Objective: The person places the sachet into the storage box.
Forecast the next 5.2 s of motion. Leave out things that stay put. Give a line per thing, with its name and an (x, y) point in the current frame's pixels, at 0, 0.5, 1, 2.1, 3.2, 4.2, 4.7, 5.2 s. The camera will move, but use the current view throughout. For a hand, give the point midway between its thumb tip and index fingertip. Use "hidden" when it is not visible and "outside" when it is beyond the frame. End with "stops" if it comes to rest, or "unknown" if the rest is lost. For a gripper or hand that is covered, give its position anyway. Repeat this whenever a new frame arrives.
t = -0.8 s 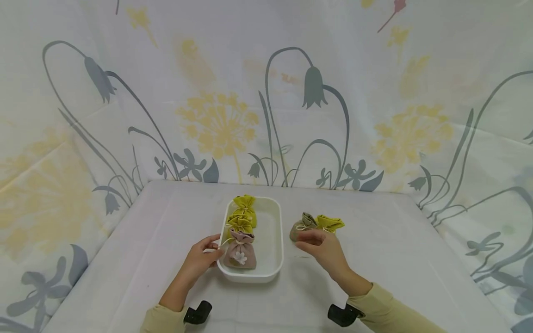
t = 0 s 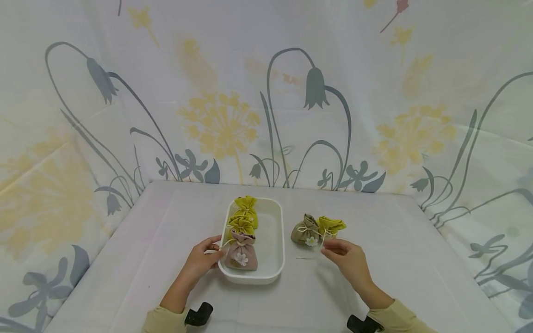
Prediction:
yellow drawstring sachet: (330, 228) (330, 228) (330, 228) (328, 227) (336, 243) (327, 244) (312, 233) (300, 227)
right hand: (324, 245) (337, 239) (345, 231) (330, 220) (345, 227) (337, 228) (323, 217) (308, 208)

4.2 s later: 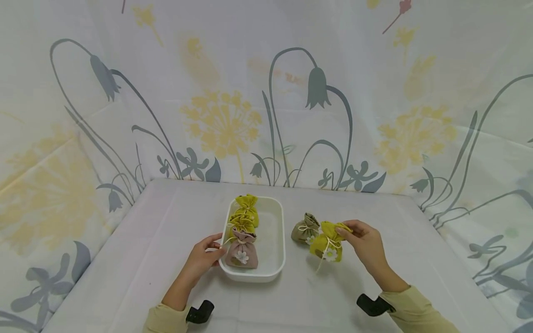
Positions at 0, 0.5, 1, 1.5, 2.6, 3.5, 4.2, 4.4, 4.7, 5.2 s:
yellow drawstring sachet: (327, 242) (313, 231) (301, 225) (283, 215) (269, 210) (267, 222) stops
right hand: (338, 227) (324, 216) (309, 207) (293, 200) (275, 195) (274, 208) (293, 218) (300, 224) (310, 232) (323, 232)

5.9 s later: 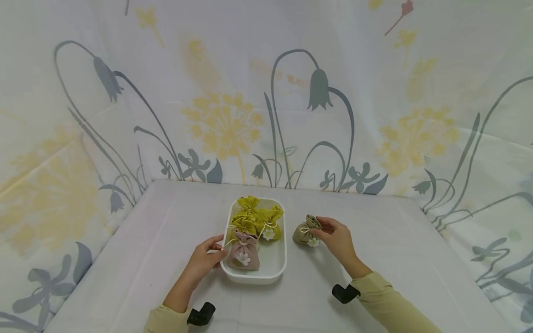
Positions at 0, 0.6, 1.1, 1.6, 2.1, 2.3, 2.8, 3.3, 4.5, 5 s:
gray-green drawstring sachet: (306, 232) (305, 233) (306, 240) (307, 240) (297, 231) (289, 228) (274, 229) (269, 229) (268, 241) (268, 240)
right hand: (315, 223) (312, 222) (313, 226) (314, 226) (305, 216) (298, 213) (279, 212) (272, 213) (271, 230) (281, 228)

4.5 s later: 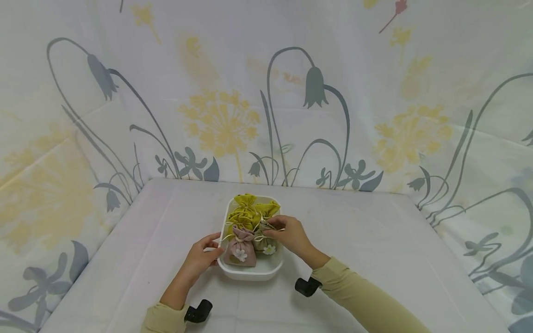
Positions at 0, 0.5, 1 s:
right hand: (267, 228) (278, 225) unknown

